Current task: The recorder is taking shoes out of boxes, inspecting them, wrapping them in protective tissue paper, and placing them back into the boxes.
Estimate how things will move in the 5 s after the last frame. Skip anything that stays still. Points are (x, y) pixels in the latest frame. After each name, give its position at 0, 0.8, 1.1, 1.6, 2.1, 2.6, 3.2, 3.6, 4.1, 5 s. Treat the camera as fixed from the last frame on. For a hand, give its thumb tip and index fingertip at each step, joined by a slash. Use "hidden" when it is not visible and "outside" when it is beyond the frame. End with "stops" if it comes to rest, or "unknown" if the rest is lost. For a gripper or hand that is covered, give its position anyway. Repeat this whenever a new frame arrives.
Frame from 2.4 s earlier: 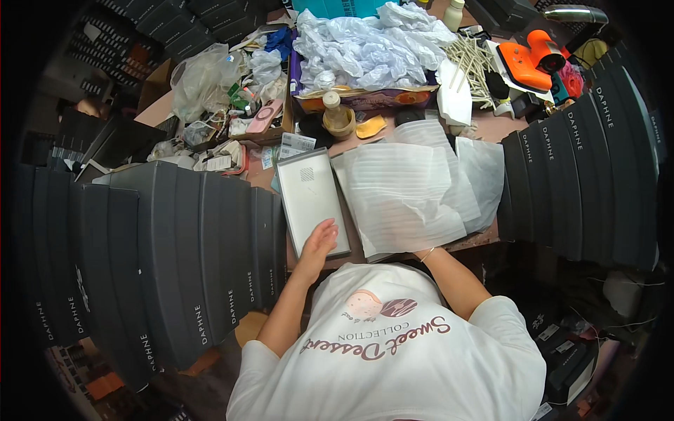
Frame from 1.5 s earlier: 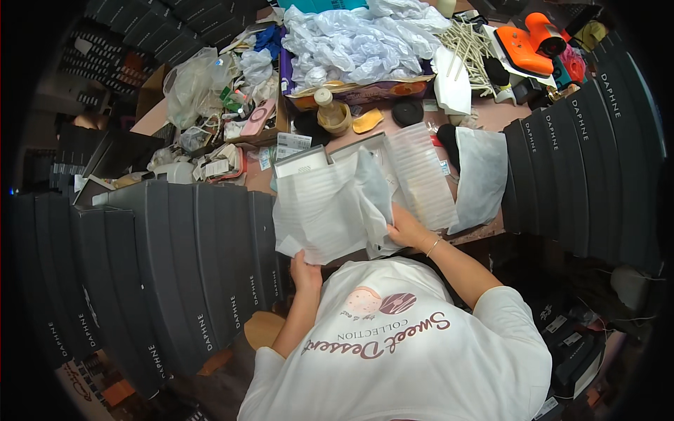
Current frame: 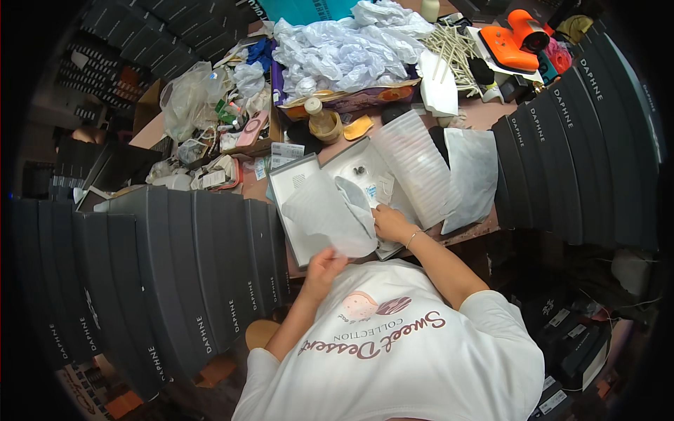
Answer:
gray shoebox base: (366, 184) (366, 184) (366, 184) (366, 184) (366, 184) (366, 184) (366, 184) (366, 184) (367, 206) (364, 234)
gray shoebox lid: (297, 195) (297, 195) (297, 195) (297, 195) (297, 195) (297, 195) (297, 195) (297, 195) (306, 211) (357, 203)
dark shoe in white bag: (339, 214) (358, 205) (364, 205) (358, 196) (358, 196) (358, 196) hidden hidden hidden hidden
dark shoe in white bag: (471, 179) (468, 179) (469, 180) (492, 214) (411, 209) (344, 203) (366, 202) (368, 210) (367, 204) hidden
striped tissue paper: (414, 168) (414, 168) (414, 168) (414, 168) (414, 168) (414, 168) (414, 168) (409, 180) (361, 203) hidden
left hand: (339, 257)/(342, 244) (377, 226)/(370, 221) (377, 228)/(375, 223) (480, 219)/(470, 170) (418, 245)/(415, 197) (305, 192)/(323, 179) (363, 207)/(363, 201) (357, 218)/(357, 213) (345, 234)/(338, 231) (341, 225)/(346, 223)
right hand: (374, 224)/(374, 211) (480, 161)/(489, 144) (488, 137)/(486, 137) (526, 231)/(526, 227) (433, 228)/(435, 217) (376, 242)/(378, 208) (383, 227)/(376, 208) (418, 207)/(421, 187) (368, 234)/(364, 211) (379, 209)/(384, 196)

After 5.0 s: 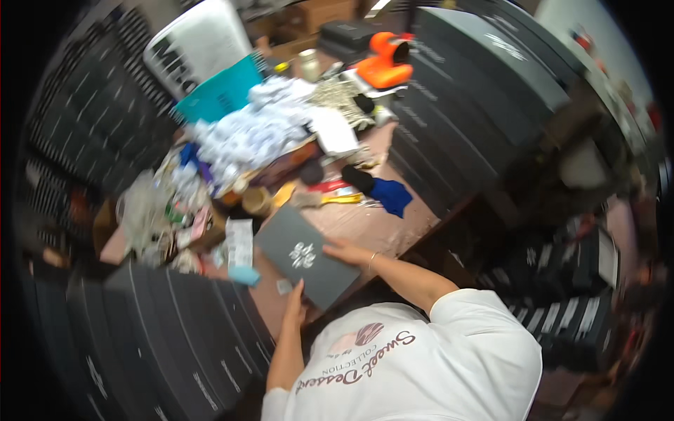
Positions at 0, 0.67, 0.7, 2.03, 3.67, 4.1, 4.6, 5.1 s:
gray shoebox base: (319, 276) (574, 194) (587, 190) (513, 121) hidden hidden hidden hidden
gray shoebox lid: (304, 255) (617, 123) (631, 139) (495, 44) stops
gray shoebox base: hidden hidden hidden hidden (344, 277) (342, 263) (309, 255) (288, 241)
gray shoebox lid: hidden hidden hidden hidden (326, 252) (322, 240) (287, 233) (278, 197)
left hand: (300, 280)/(306, 279) (572, 188)/(578, 108) (570, 163)/(572, 93) outside (278, 276)/(288, 261) (275, 265)/(287, 252) (303, 286)/(248, 249) (216, 242)/(233, 228)
right hand: (324, 251)/(326, 242) (575, 217)/(580, 193) (592, 212)/(598, 191) (263, 361)/(244, 344) (354, 227)/(339, 243) (349, 212)/(336, 231) (343, 245)/(313, 203) (323, 232)/(302, 201)

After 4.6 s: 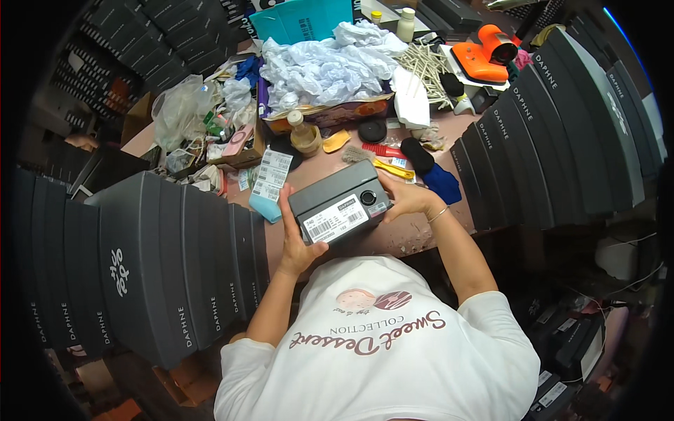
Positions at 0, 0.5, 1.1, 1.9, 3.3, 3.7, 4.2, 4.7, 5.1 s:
gray shoebox base: (342, 215) (326, 191) (315, 193) (364, 261) (358, 209) (355, 208) (367, 181) (368, 198) (360, 202)
gray shoebox lid: (332, 186) (335, 144) (311, 144) (348, 205) (289, 224) (283, 222) stops
beige shoe in white bag: hidden hidden hidden hidden (408, 181) (424, 190) stops
left hand: (327, 249)/(283, 186) (249, 168)/(273, 158) (223, 183)/(264, 155) (323, 225)/(327, 224) (326, 243)/(316, 228) (317, 240)/(302, 221) (298, 193)/(307, 199) (373, 220)/(367, 194) (359, 210)/(355, 195)
right hand: (382, 219)/(367, 163) (369, 199)/(356, 156) (371, 221)/(372, 164) (384, 210)/(382, 215) (418, 207)/(426, 186) (380, 258)/(380, 256) (424, 190)/(406, 184) (413, 181)/(393, 178) (398, 187)/(384, 183)

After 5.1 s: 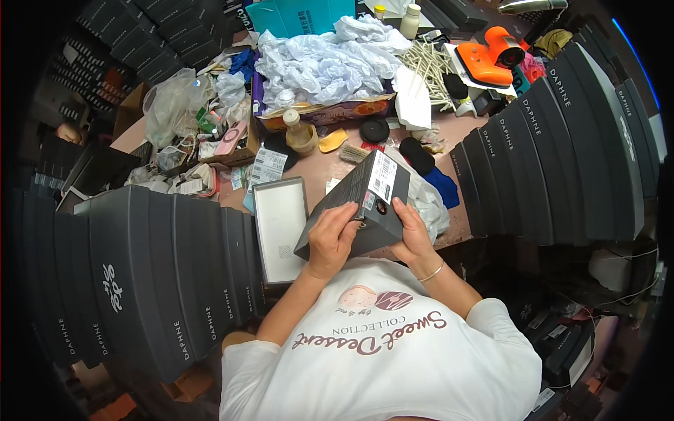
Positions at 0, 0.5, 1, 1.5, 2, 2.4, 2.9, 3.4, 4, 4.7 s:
gray shoebox base: (356, 208) (353, 186) (344, 222) (358, 213) (352, 193) (355, 211) (344, 188) (355, 247) (364, 260) (365, 263)
left hand: (357, 221)/(353, 206) (322, 183)/(324, 160) (367, 199)/(354, 164) (372, 184)/(358, 157) (334, 136)/(336, 133) (347, 152)/(352, 157) (281, 122)/(322, 126) (341, 223)/(348, 227) (398, 297)/(404, 298) (386, 268)/(386, 274)
right hand: (398, 197)/(383, 192) (398, 172)/(371, 166) (350, 237)/(340, 233) (365, 249)/(354, 227) (411, 191)/(378, 164) (382, 261)/(355, 216) (419, 146)/(366, 137) (371, 218)/(370, 216) (370, 286)/(371, 273) (363, 273)/(371, 270)

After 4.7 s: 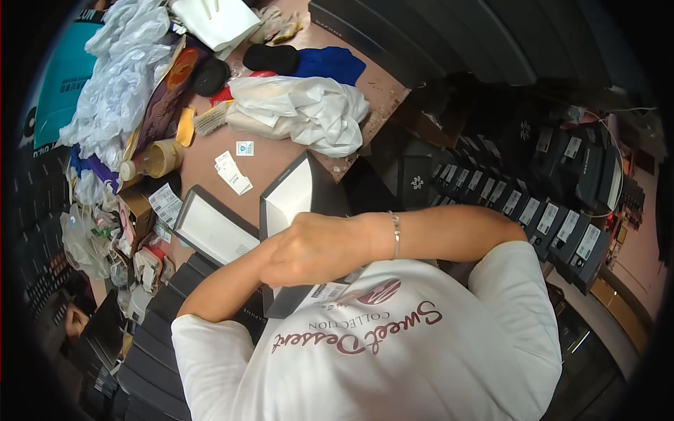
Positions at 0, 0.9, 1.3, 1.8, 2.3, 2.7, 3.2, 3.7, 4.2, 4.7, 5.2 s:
gray shoebox base: (303, 221) (316, 253) (257, 264) (242, 282) (230, 264) (207, 250) (210, 287) (275, 257) (205, 237) (186, 281) (233, 198)
left hand: (322, 221)/(334, 214) (249, 168)/(285, 163) (229, 246)/(242, 221) (214, 280)/(224, 248) (232, 235)/(248, 203) (238, 207)/(258, 177) (285, 203)/(288, 178) (341, 231)/(345, 223) (240, 233)/(242, 207) (237, 258)/(258, 224) (264, 222)/(250, 208)
right hand: (283, 282)/(288, 272) (241, 253)/(242, 242) (182, 131)/(181, 141) (273, 321)/(248, 310) (258, 297)/(218, 275) (266, 284)/(227, 263) (253, 224)/(226, 185) (334, 131)/(334, 112) (269, 167)/(267, 138) (271, 175)/(264, 172) (326, 135)/(322, 116)

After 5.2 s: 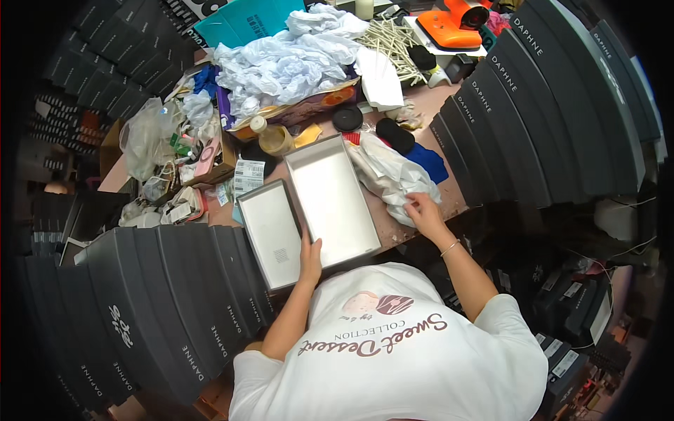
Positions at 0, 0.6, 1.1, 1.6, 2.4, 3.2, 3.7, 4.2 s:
gray shoebox base: (332, 202) (327, 218) (294, 218) (294, 218) (316, 220) (315, 231) (288, 196) (288, 196)
beige shoe in white bag: (402, 177) (392, 181) (336, 207) (324, 225) (263, 214) (274, 202) (298, 237) (307, 239)
beige shoe in white bag: (377, 177) (370, 182) (287, 224) (212, 227) (212, 227) (212, 227) (212, 227) hidden
left hand: (321, 242)/(313, 227) (322, 252)/(305, 241) (302, 225)/(305, 213) (268, 225)/(280, 214) (201, 250)/(208, 233) (213, 235)/(221, 215) (233, 225)/(250, 207) (154, 196)/(226, 214)
right hand: (404, 207)/(408, 193) (392, 192)/(390, 152) (334, 207)/(337, 184) (310, 241)/(298, 226) (368, 217)/(371, 212) (366, 223)/(367, 216) (346, 249)/(331, 220) (366, 189)/(326, 202)

